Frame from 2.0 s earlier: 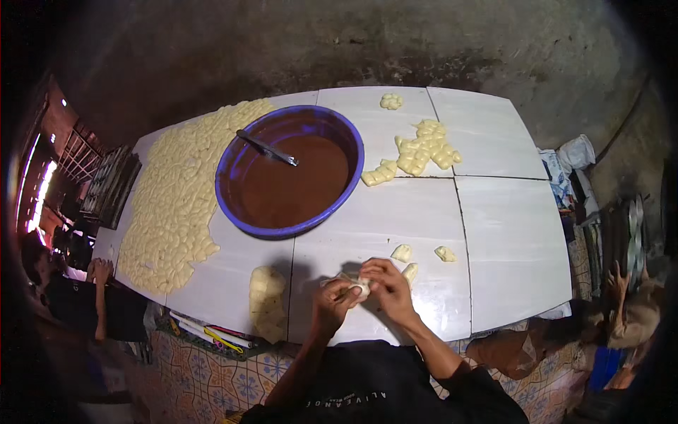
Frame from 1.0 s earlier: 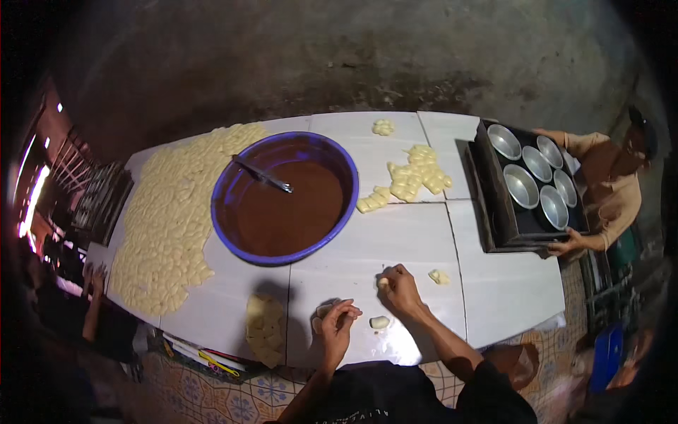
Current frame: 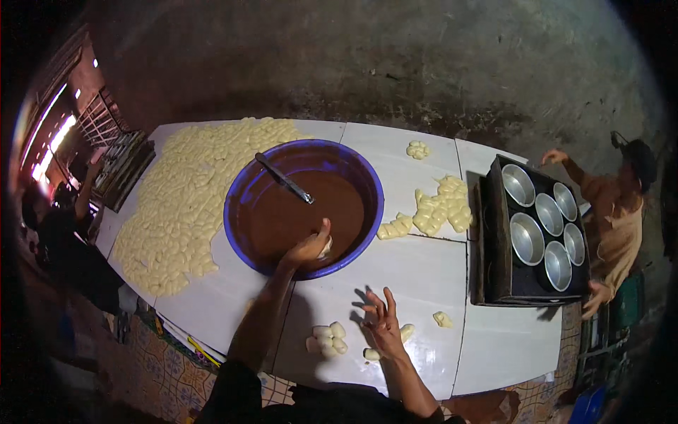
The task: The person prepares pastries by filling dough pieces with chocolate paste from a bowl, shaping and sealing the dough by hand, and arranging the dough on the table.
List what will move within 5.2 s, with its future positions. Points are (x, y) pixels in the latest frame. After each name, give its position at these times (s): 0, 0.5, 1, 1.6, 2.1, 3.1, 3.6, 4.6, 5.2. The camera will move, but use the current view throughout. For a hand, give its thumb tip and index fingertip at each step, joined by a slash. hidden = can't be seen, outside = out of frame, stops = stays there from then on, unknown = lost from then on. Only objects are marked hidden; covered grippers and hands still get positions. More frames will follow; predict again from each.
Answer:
small dough piece: (324, 247) (357, 306) (372, 345) (378, 337) (374, 341) stops
small dough piece: (406, 333) (406, 333) (406, 333) (406, 333) (397, 334) (339, 229) (356, 289) (369, 351) (380, 329)
left hand: (331, 227)/(324, 236) (323, 282)/(353, 290) (366, 339)/(365, 337) (343, 346)/(337, 320) (350, 343)/(353, 332) (337, 211)/(330, 221) (317, 250)/(361, 272) (369, 339)/(362, 335) (342, 336)/(343, 328)
right hand: (379, 321)/(386, 285) (372, 310)/(364, 308) (368, 342)/(364, 336) (373, 341)/(370, 324) (393, 335)/(394, 322) (380, 335)/(387, 291) (385, 304)/(366, 293) (370, 338)/(375, 319) (390, 327)/(384, 314)

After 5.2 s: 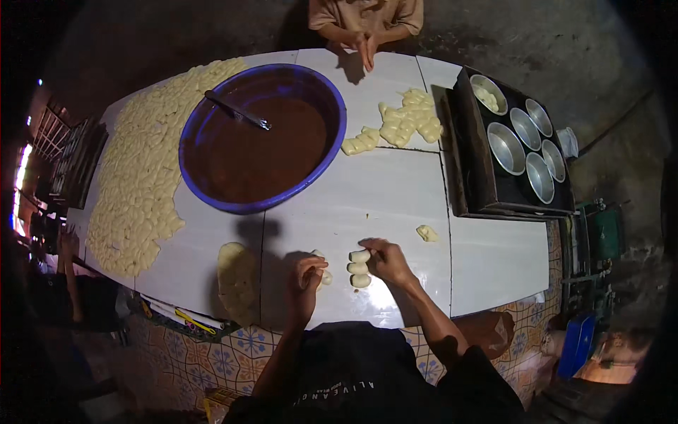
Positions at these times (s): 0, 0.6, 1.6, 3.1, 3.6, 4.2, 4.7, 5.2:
small dough piece: (427, 232) (366, 255) hidden (357, 298) (375, 272) hidden hidden hidden
small dough piece: hidden hidden hidden hidden hidden (250, 277) (290, 282) (331, 303)
left hand: (321, 269)/(321, 259) (356, 267)/(354, 244) (294, 141)/(296, 172) (359, 297)/(357, 267) (219, 287)/(214, 279) (261, 274)/(225, 252) (324, 257)/(318, 229) (331, 268)/(335, 260)
right hand: (371, 253)/(361, 239) (367, 260)/(370, 240) (344, 254)/(342, 225) (359, 297)/(352, 273) (372, 266)/(363, 251) (317, 241)/(318, 233) (337, 265)/(331, 243) (326, 276)/(321, 260)

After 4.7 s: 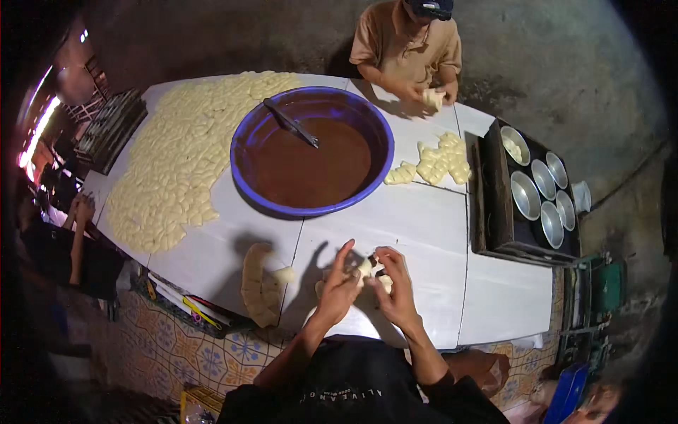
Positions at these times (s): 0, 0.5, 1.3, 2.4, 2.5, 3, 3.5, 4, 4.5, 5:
small dough piece: (364, 269) (375, 288) (339, 202) (379, 286) (381, 300) (391, 277) (397, 276) stops
small dough piece: hidden hidden hidden hidden hidden hidden hidden hidden (377, 311) (373, 292)
small dough piece: hidden hidden hidden hidden hidden hidden hidden hidden (401, 303) (470, 298)
left hand: (359, 269)/(356, 244) (363, 280)/(369, 274) (347, 177)/(344, 188) (380, 281)/(378, 276) (384, 289)/(384, 272) (379, 273)/(368, 261) (280, 287)/(264, 271) (281, 288)/(272, 276) (366, 311)/(367, 274) (362, 292)/(357, 262)
right hand: (371, 278)/(370, 256) (359, 286)/(357, 271) (377, 249)/(371, 232) (386, 278)/(390, 259) (383, 293)/(378, 277) (401, 287)/(403, 270) (292, 279)/(283, 268) (452, 268)/(443, 265) (406, 288)/(401, 285) (417, 293)/(419, 281)

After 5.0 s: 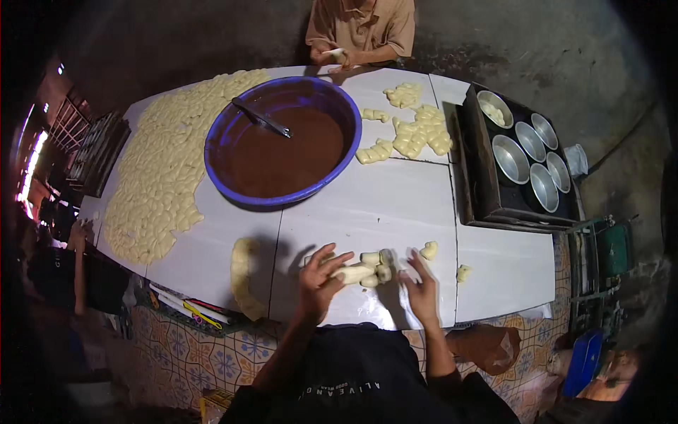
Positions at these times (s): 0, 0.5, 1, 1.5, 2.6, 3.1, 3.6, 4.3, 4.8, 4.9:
small dough piece: (355, 273) (352, 274) (308, 153) (355, 219) (352, 287) (354, 271) (355, 268) (358, 273) hidden hidden
left hand: (344, 274)/(336, 245) (347, 272)/(349, 263) (304, 141)/(312, 152) (317, 179)/(352, 201) (349, 289)/(339, 257) (303, 273)/(298, 263) (328, 278)/(324, 263) (366, 291)/(353, 262) (369, 292)/(348, 257) (364, 287)/(340, 251)
right hand: (404, 271)/(406, 259) (359, 266)/(345, 252) (388, 245)/(371, 218) (362, 229)/(353, 225) (353, 287)/(338, 266) (365, 273)/(346, 261) (379, 288)/(367, 252) (388, 273)/(385, 247) (362, 286)/(357, 257) (356, 277)/(353, 254)

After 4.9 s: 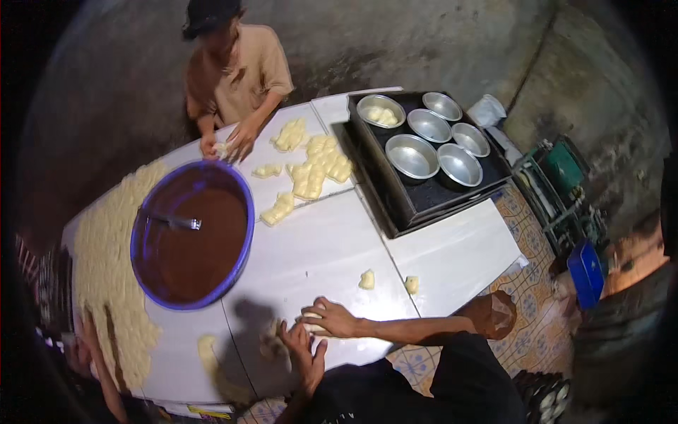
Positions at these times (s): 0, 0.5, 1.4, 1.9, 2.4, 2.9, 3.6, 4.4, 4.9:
small dough piece: (367, 280) (367, 280) (326, 309) (299, 327) (234, 260) (286, 300) (322, 336) (344, 313) (344, 313)
small dough piece: (411, 284) (411, 284) (411, 284) (411, 284) (411, 284) (411, 284) (411, 284) (361, 301) (319, 322)
cluster of filled dough rolls: (312, 323) (421, 152) (412, 161) stops
left hand: (324, 341)/(287, 318) (272, 323)/(260, 311) (308, 327)/(307, 314) (269, 329)/(286, 317) (230, 237)/(231, 250) (276, 301)/(281, 290) (316, 334)/(285, 309) (328, 325)/(323, 312) (301, 321)/(311, 312)
right hand: (316, 330)/(303, 313) (408, 154)/(411, 140) (329, 310)/(324, 299) (290, 336)/(275, 310) (314, 303)/(298, 278) (299, 307)/(291, 293) (320, 325)/(311, 305) (365, 307)/(362, 292) (307, 331)/(293, 314)

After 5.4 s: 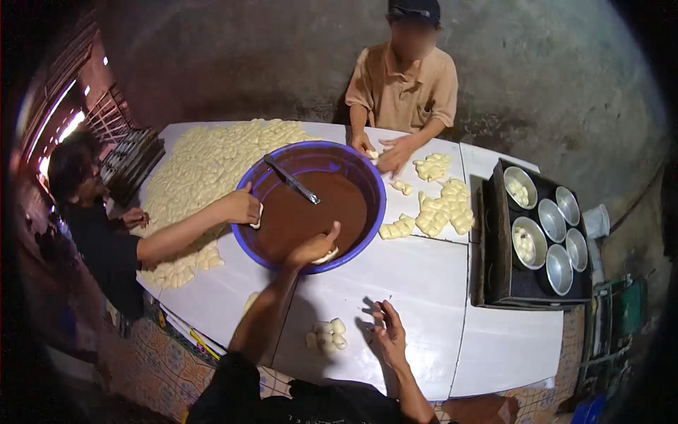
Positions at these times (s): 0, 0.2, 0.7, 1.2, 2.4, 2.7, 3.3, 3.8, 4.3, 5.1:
small dough piece: (325, 255) (350, 281) (367, 327) hidden (400, 328) stops
tapered dough piece: hidden hidden hidden hidden hidden (348, 380) (441, 343) stops
small dough piece: hidden hidden hidden hidden hidden hidden (339, 340) (403, 380) (425, 357) (425, 357)
small dough piece: hidden hidden hidden hidden hidden hidden (326, 336) (273, 306) (364, 333) hidden
left hand: (339, 226)/(332, 243) (347, 266)/(346, 255) (363, 333)/(364, 313) (375, 345)/(374, 330) (256, 352)/(256, 336) (268, 349)/(263, 337) (327, 338)/(324, 316) (264, 300)/(275, 297) (358, 330)/(363, 318) (335, 217)/(332, 228)
right hand: (383, 323)/(387, 294) (389, 309)/(382, 289) (375, 330)/(371, 323) (382, 341)/(390, 320) (265, 357)/(265, 349) (363, 381)/(365, 373) (346, 350)/(353, 321) (394, 366)/(392, 357) (367, 335)/(367, 326) (375, 326)/(386, 295)

